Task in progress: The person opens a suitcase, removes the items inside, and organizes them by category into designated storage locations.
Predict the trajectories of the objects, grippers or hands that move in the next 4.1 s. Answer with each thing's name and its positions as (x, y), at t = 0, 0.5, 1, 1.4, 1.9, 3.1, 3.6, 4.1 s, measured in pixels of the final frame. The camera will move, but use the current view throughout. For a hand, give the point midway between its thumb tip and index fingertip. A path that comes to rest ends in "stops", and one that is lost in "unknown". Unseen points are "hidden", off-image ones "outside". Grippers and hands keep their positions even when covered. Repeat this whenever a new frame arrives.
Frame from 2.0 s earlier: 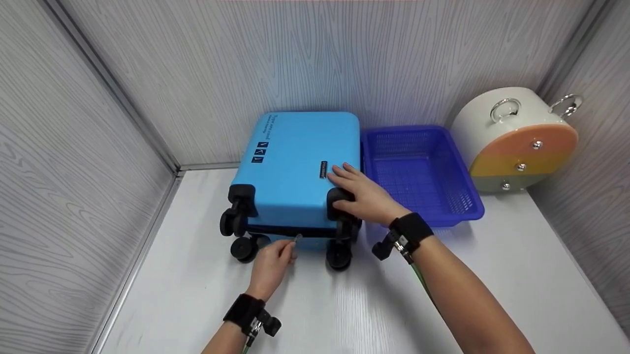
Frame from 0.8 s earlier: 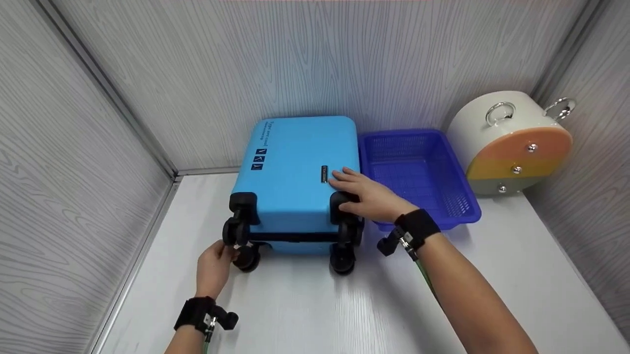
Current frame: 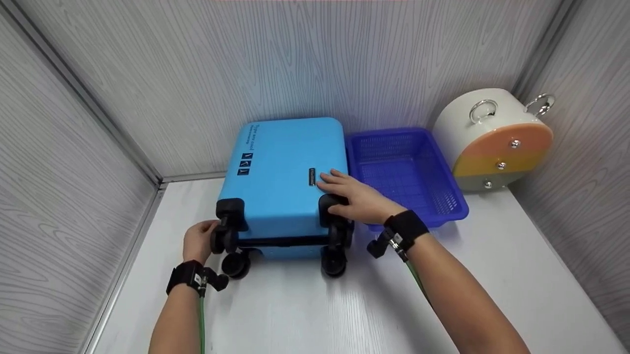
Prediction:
blue hard-shell suitcase: (285, 189) (286, 189) (288, 190) (287, 189) (288, 189) (283, 182) (278, 179) (264, 179)
left hand: (216, 216) (204, 209) (250, 193) (268, 201) unknown

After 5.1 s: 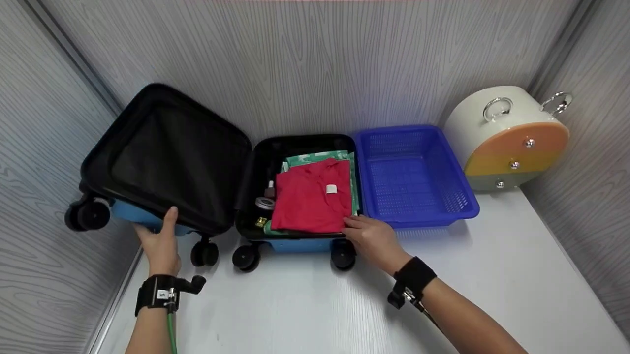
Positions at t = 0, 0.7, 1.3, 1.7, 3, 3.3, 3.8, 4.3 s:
blue plastic basket: (414, 175) (414, 175) (414, 175) (414, 175) (403, 182) stops
left hand: (148, 205) (155, 233) (145, 235) (212, 199) (299, 226) (299, 225) (268, 200) (264, 199)
right hand: (340, 227) (335, 226) (327, 226) (327, 227) (362, 220) (360, 220) (338, 198) (328, 204)

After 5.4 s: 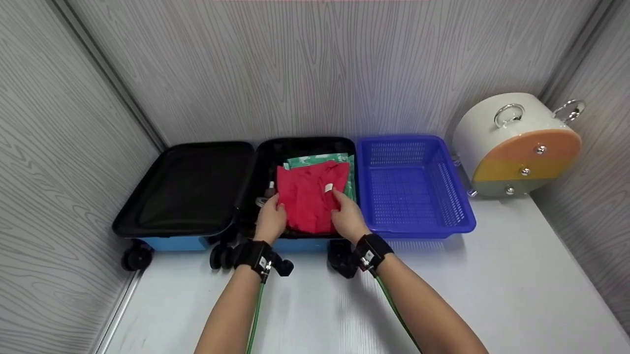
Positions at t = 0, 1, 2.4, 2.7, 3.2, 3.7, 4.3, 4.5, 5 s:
folded red shirt: (311, 196) (380, 179) (402, 188) (404, 193) (400, 194) (411, 193) stops
green and white tie-dye garment: (319, 159) (319, 159) (319, 159) (319, 159) (319, 159) (319, 159) (317, 192) stops
left hand: (276, 193) (347, 176) (380, 187) (381, 185) (364, 170) (326, 168) (282, 189) (283, 207) (284, 212)
right hand: (330, 194) (402, 172) (419, 181) (424, 178) (413, 171) (382, 171) (346, 189) (338, 197) (333, 203)

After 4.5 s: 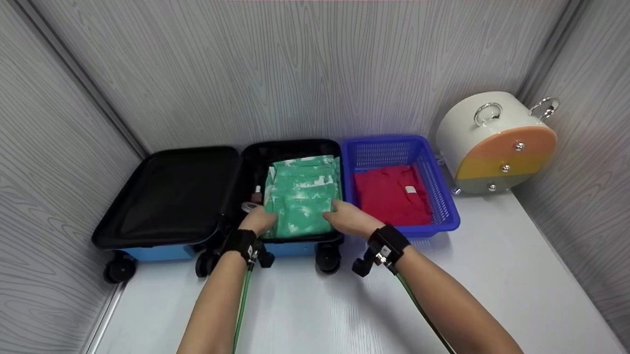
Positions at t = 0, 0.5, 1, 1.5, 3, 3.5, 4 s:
green and white tie-dye garment: (302, 196) (303, 196) (302, 195) (300, 195) (301, 193) (298, 185) (315, 163)
left hand: (269, 211) (270, 217) (270, 213) (261, 197) (267, 203) (267, 189) (283, 168)
right hand: (323, 199) (319, 206) (322, 205) (318, 196) (326, 193) (327, 186) (346, 170)

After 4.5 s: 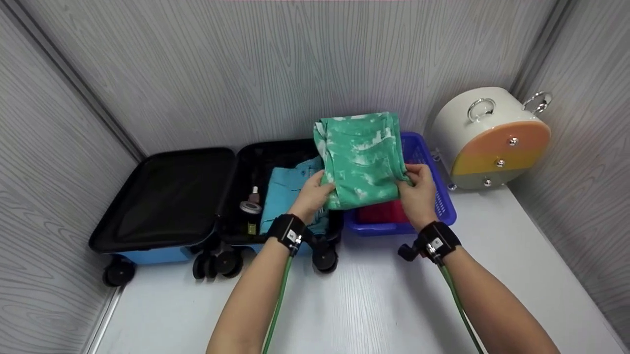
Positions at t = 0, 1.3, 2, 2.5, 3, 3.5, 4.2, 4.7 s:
green and white tie-dye garment: (361, 160) (389, 181) (388, 183) stops
left hand: (329, 170) (360, 186) (367, 206) (369, 209) (345, 186) (300, 181) (263, 200) (260, 203)
right hand: (396, 168) (420, 184) (415, 186) (403, 192) (383, 178) (351, 173) (317, 190) (315, 199)

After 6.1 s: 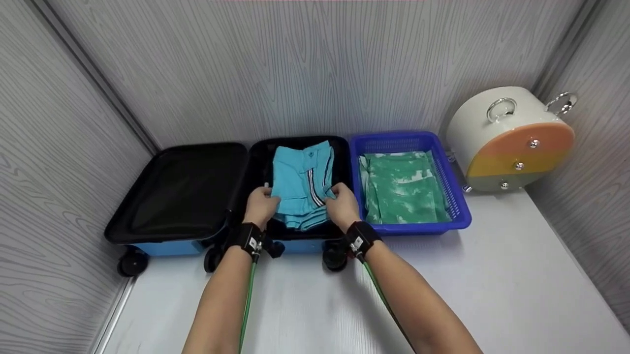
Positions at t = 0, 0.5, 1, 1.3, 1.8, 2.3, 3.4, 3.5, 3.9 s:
turquoise garment with striped trim: (303, 185) (334, 165) (366, 164) (380, 169) (396, 175) (398, 183) stops
left hand: (271, 187) (304, 172) (333, 173) (350, 177) (367, 182) (374, 190) (369, 207) (363, 210) (329, 224)
right hand: (323, 189) (357, 174) (391, 175) (407, 179) (423, 182) (428, 188) (407, 199) stops

